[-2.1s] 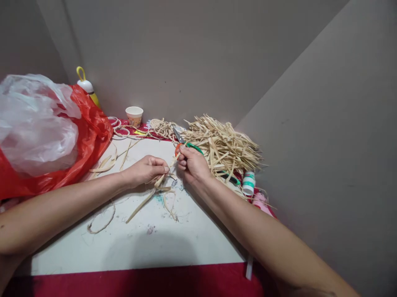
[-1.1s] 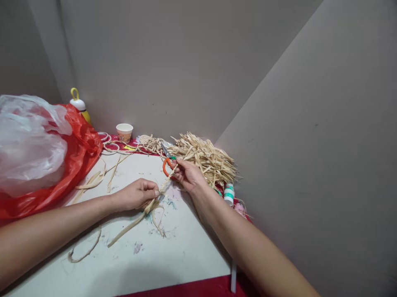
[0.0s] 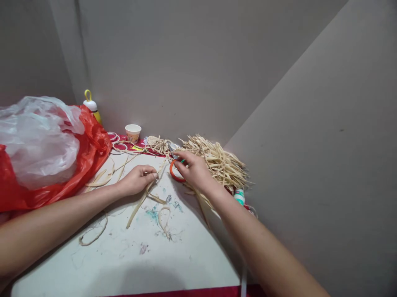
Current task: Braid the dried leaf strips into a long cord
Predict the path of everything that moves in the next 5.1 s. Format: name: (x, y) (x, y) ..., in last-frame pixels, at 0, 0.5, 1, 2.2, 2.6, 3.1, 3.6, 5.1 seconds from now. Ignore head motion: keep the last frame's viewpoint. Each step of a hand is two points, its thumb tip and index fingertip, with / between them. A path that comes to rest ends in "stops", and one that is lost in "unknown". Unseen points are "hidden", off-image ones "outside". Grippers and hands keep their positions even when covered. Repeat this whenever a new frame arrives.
braided dried leaf cord: (158, 177) (152, 174) (155, 172) (152, 165) (156, 164) (157, 160) (160, 172) (162, 173)
left hand: (159, 176)/(157, 182) (154, 175)/(154, 180) (160, 171)/(160, 171) (155, 166)/(155, 168) (153, 161)/(156, 165) (155, 167)/(154, 174) (158, 177)/(157, 185) (165, 181)/(164, 178)
right hand: (178, 164)/(171, 156) (166, 170)/(161, 169) (168, 168)/(163, 169) unknown

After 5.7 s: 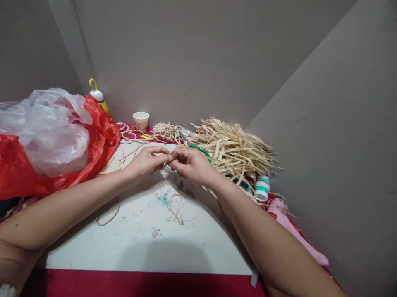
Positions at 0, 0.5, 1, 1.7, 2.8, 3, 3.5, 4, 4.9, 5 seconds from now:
right hand: (173, 164)/(172, 167) (175, 161)/(175, 163) (175, 160)/(175, 163) (176, 160)/(173, 160) (171, 161)/(172, 159) (172, 162)/(174, 158) (177, 162)/(178, 160) (179, 161)/(178, 163) (179, 161)/(180, 162) (179, 158)/(179, 158)

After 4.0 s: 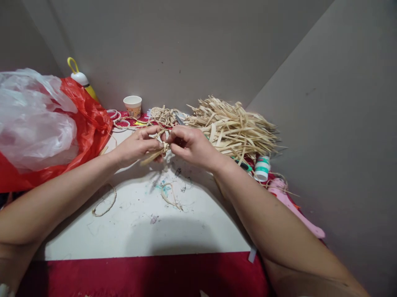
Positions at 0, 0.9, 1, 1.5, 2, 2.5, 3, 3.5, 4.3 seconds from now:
braided dried leaf cord: (164, 146) (168, 146) (168, 145) (167, 140) (164, 145) (163, 146) (162, 148) (156, 136) (164, 132)
left hand: (166, 148)/(168, 141) (163, 152)/(166, 148) (165, 149)/(167, 147) (165, 134)/(158, 143) (167, 151)/(166, 149) (162, 146)/(160, 143) (157, 143)/(152, 132) (156, 139)/(158, 135) (162, 131)/(159, 127)
right hand: (174, 147)/(172, 148) (173, 146)/(174, 148) (172, 142)/(173, 143) (171, 132)/(172, 135) (165, 140)/(168, 142) (167, 143)/(170, 145) (165, 146)/(168, 155) (176, 137)/(169, 138) (166, 131)/(167, 129)

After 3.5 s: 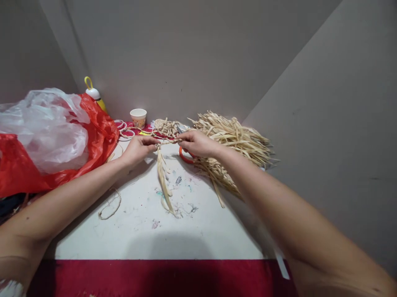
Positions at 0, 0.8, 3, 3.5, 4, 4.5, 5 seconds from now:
left hand: (160, 149)/(162, 145) (165, 141)/(163, 137) unknown
right hand: (178, 148)/(171, 148) (169, 141)/(169, 139) (160, 147)/(161, 147) (162, 148)/(163, 145) (160, 144)/(163, 147) (161, 148)/(164, 147) (162, 148)/(163, 148)

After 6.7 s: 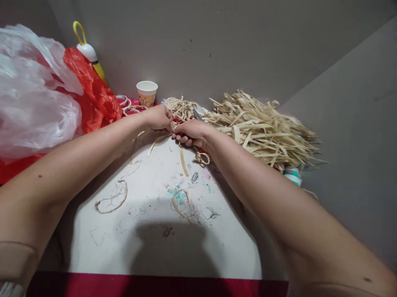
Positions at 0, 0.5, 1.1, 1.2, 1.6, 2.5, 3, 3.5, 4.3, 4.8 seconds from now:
braided dried leaf cord: (173, 130) (179, 139) (176, 131) (176, 131) (175, 132) (176, 131) (179, 131) (180, 131) (177, 129) (175, 129)
left hand: (172, 132)/(171, 131) (174, 132)/(173, 134) (167, 124)/(171, 125) unknown
right hand: (174, 134)/(175, 135) (175, 129)/(178, 130) (176, 132)/(177, 130) (176, 132)/(178, 130) (176, 135)/(176, 134) (177, 136)/(178, 140) (178, 136)/(180, 140) (178, 135)/(179, 139) (186, 126)/(184, 131) (175, 133)/(175, 136)

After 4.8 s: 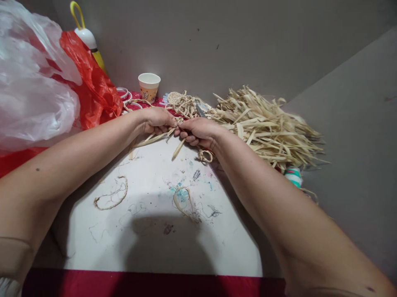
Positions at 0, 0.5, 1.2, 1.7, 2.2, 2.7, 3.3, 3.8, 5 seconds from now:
left hand: (178, 128)/(176, 128) (177, 130)/(176, 128) (176, 127)/(172, 131) (178, 130)/(173, 131) (179, 140)/(177, 141) (175, 125)/(181, 127) (177, 128)/(177, 133) (180, 129)/(178, 135) (181, 130)/(177, 135)

